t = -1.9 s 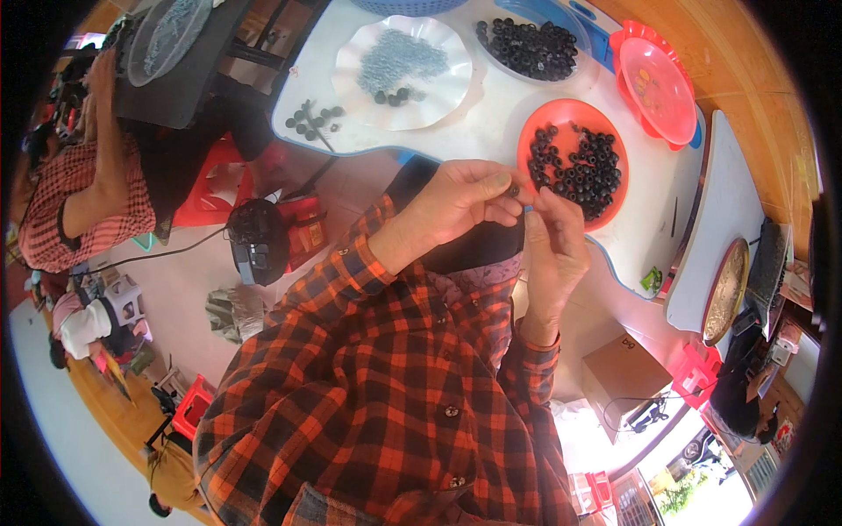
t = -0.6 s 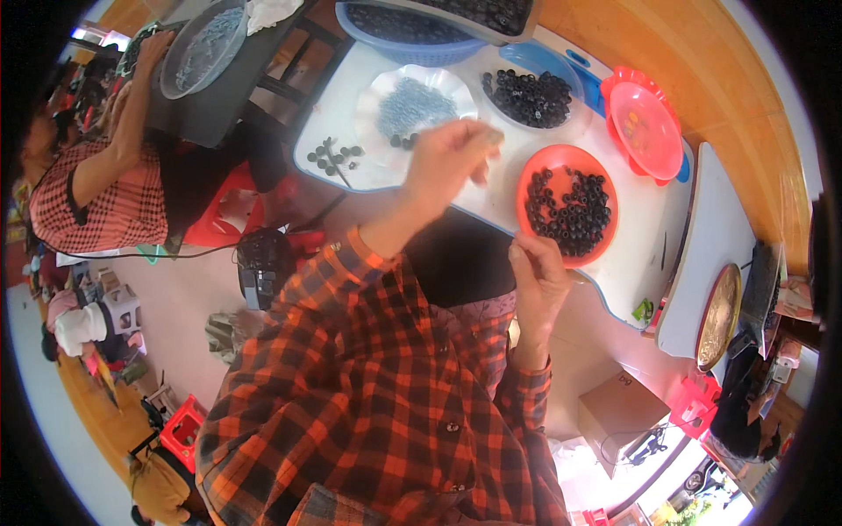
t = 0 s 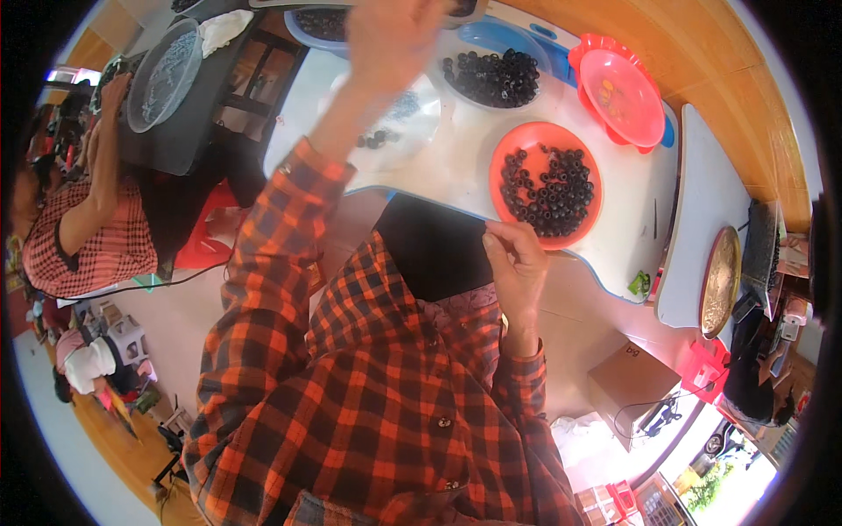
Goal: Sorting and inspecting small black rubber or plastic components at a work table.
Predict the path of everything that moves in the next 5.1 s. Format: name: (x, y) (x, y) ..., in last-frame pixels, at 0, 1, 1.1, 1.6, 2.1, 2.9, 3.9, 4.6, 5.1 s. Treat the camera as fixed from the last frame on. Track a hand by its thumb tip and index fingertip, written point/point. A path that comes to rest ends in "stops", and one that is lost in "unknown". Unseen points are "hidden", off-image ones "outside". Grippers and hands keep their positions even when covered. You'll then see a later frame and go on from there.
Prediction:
small black component: hidden hidden hidden hidden (525, 186) (504, 216) (489, 209) (463, 194) (465, 201)
left hand: outside (536, 155)/(539, 154) (537, 155)/(538, 153) (531, 155)/(533, 150) (529, 169)/(532, 174) (499, 210)/(510, 206) (476, 189)/(484, 200) (450, 181)/(460, 180) (452, 189)/(463, 189)
right hand: (489, 237)/(491, 226) (498, 238)/(501, 227) (499, 238)/(501, 227) (500, 238)/(503, 228) (534, 212)/(537, 200) (507, 218)/(504, 220) (496, 218)/(501, 214) (478, 195)/(479, 189) (474, 206)/(471, 194)

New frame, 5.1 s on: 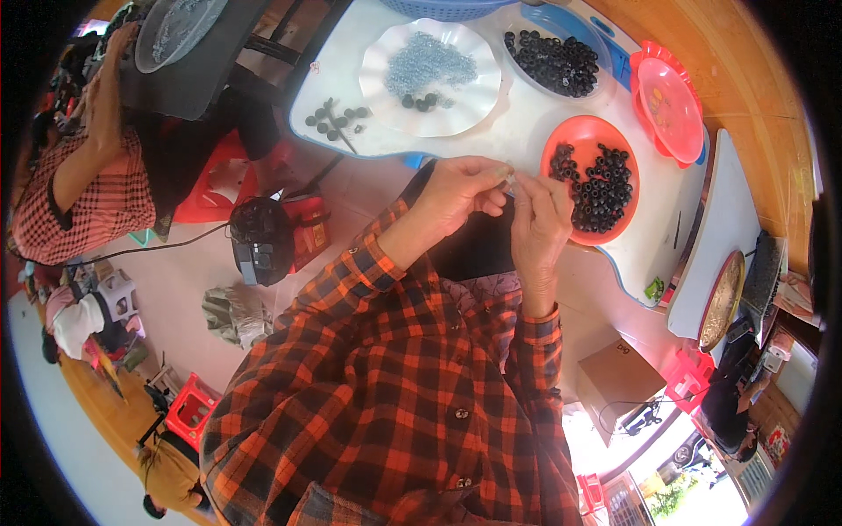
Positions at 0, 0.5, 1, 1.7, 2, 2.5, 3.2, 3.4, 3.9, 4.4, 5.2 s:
small black component: (508, 181) (501, 187) hidden hidden hidden hidden (489, 145) stops
small black round component: hidden hidden hidden hidden hidden hidden hidden hidden (553, 184) (541, 201) (530, 207)
left hand: (500, 168)/(509, 170) (492, 177)/(501, 178) (469, 166)/(486, 167) (471, 163)/(467, 156) (473, 158)/(469, 151) (513, 163)/(516, 152) (557, 173)/(552, 161) (565, 177)/(563, 164) (545, 179)/(559, 173) (529, 194)/(545, 188) (525, 201)/(538, 194)
right hand: (520, 189)/(520, 177) (512, 188)/(515, 177) (508, 180)/(509, 166) (492, 152)/(494, 140) (499, 163)/(502, 157) (532, 228)/(540, 224) (539, 230)/(547, 217) (552, 230)/(560, 220) (560, 225)/(564, 213) (546, 218)/(555, 205) (537, 217)/(542, 202)

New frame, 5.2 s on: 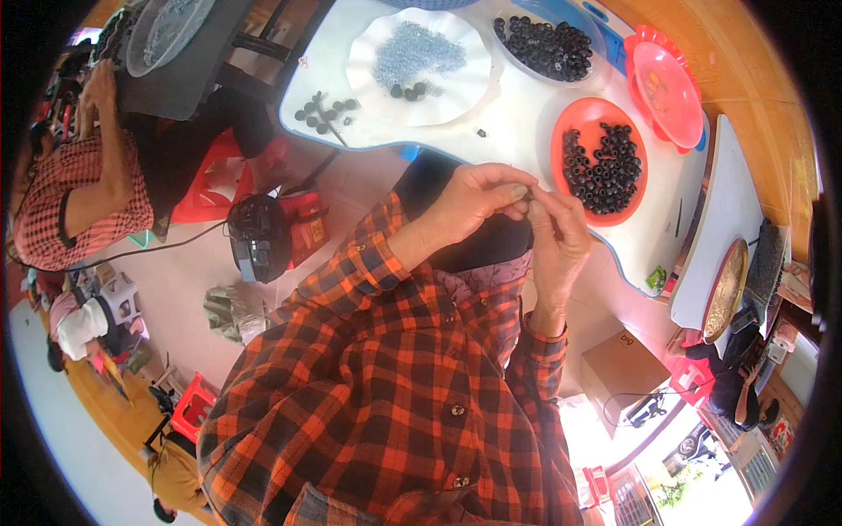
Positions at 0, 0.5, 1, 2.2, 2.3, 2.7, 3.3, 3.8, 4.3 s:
small black component: (482, 133) (482, 133) hidden (521, 183) (522, 184) (521, 184) hidden hidden hidden
small black round component: (525, 195) (504, 189) (471, 165) (511, 179) (512, 180) (514, 182) (516, 189) (516, 187) (522, 191)
left hand: (519, 189)/(533, 181) (495, 183)/(510, 177) (457, 158)/(476, 154) (496, 172)/(514, 166) (497, 172)/(514, 167) (500, 173)/(516, 168) (504, 181)/(518, 174) stops
right hand: (533, 205)/(537, 189) (522, 189)/(526, 181) (488, 140)/(486, 128) (523, 189)/(524, 178) (521, 190)/(524, 178) (521, 191)/(524, 178) (522, 194)/(529, 186) (519, 196)/(527, 184) (523, 200)/(531, 191)

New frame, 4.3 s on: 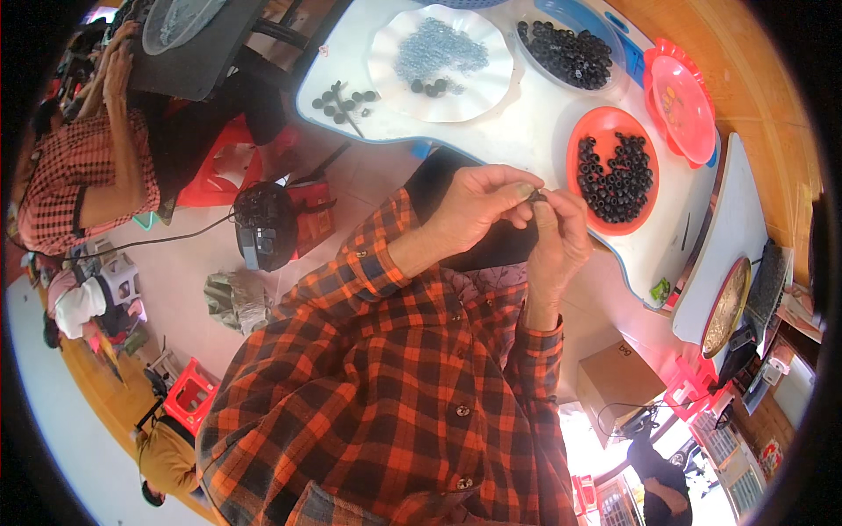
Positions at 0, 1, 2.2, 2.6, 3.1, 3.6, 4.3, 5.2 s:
small black round component: (537, 195) (531, 206) hidden (564, 236) (566, 241) (565, 239) hidden (574, 238)
left hand: (524, 186)/(538, 182) (522, 199)/(529, 189) (540, 208)/(546, 207) (552, 223)/(567, 221) (558, 234)/(572, 227) (557, 232)/(571, 224) (563, 240)/(570, 227) (566, 238)/(575, 231)
right hand: (537, 203)/(546, 195) (527, 210)/(531, 203) (545, 228)/(553, 217) (562, 243)/(572, 234) (564, 247)/(575, 239) (562, 247)/(573, 239) (561, 246)/(571, 242) (567, 245)/(575, 233)

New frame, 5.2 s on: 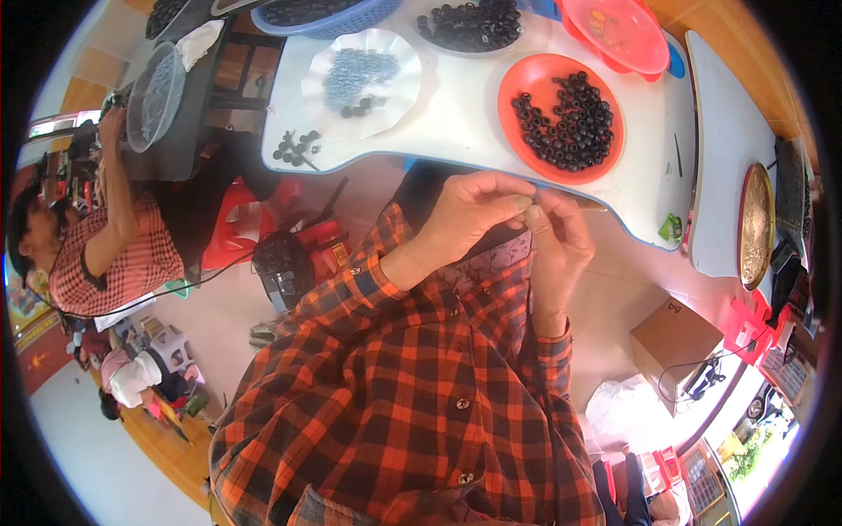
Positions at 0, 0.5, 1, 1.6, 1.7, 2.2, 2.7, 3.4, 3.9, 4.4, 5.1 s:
left hand: (522, 202)/(532, 192) (520, 195)/(535, 187) (517, 192)/(533, 185) (521, 195)/(536, 187) (522, 195)/(536, 186) (523, 196)/(537, 189) (526, 204)/(532, 191) (507, 187)/(523, 183) (512, 188)/(522, 184) (509, 190)/(515, 184) (509, 193)/(523, 185)
right hand: (531, 210)/(536, 194) (540, 211)/(542, 198) (542, 212)/(546, 199) (539, 212)/(544, 202) (539, 212)/(544, 202) (534, 212)/(543, 206) (524, 212)/(532, 208) (529, 213)/(536, 200) (519, 208)/(524, 193) (513, 209)/(517, 194) (524, 206)/(526, 197)

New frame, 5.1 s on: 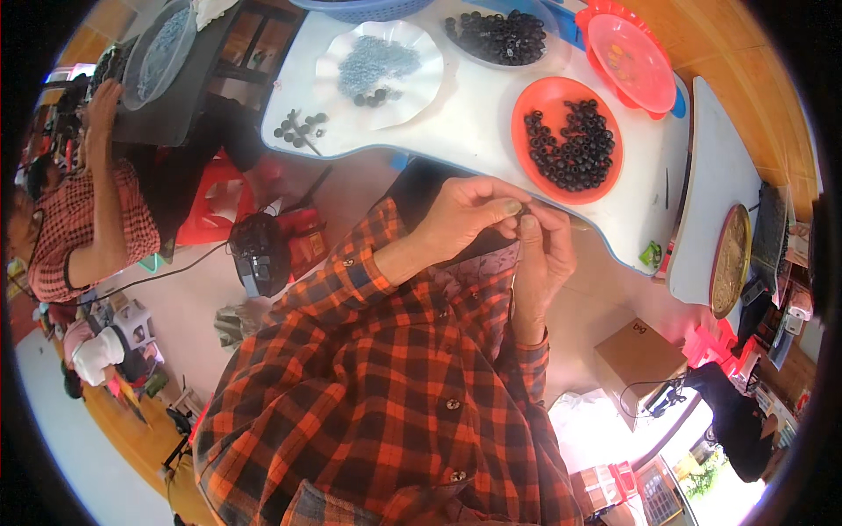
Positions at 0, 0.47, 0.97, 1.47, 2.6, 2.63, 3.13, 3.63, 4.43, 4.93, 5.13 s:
left hand: (513, 203)/(526, 197) (516, 210)/(524, 207) (523, 226)/(528, 201) (520, 226)/(524, 212) (506, 190)/(505, 217) (507, 196)/(502, 221) (503, 206)/(486, 228) (500, 198)/(490, 221) (510, 195)/(500, 228) (501, 189)/(502, 194) (481, 134)/(485, 127)
right hand: (525, 217)/(528, 209) (527, 223)/(528, 218) (533, 216)/(529, 212) (532, 218)/(526, 219) (515, 221)/(524, 211) (511, 221)/(520, 213) (495, 225)/(508, 227) (499, 222)/(503, 227) (506, 223)/(510, 227) (508, 211)/(512, 205) (509, 213)/(511, 204)

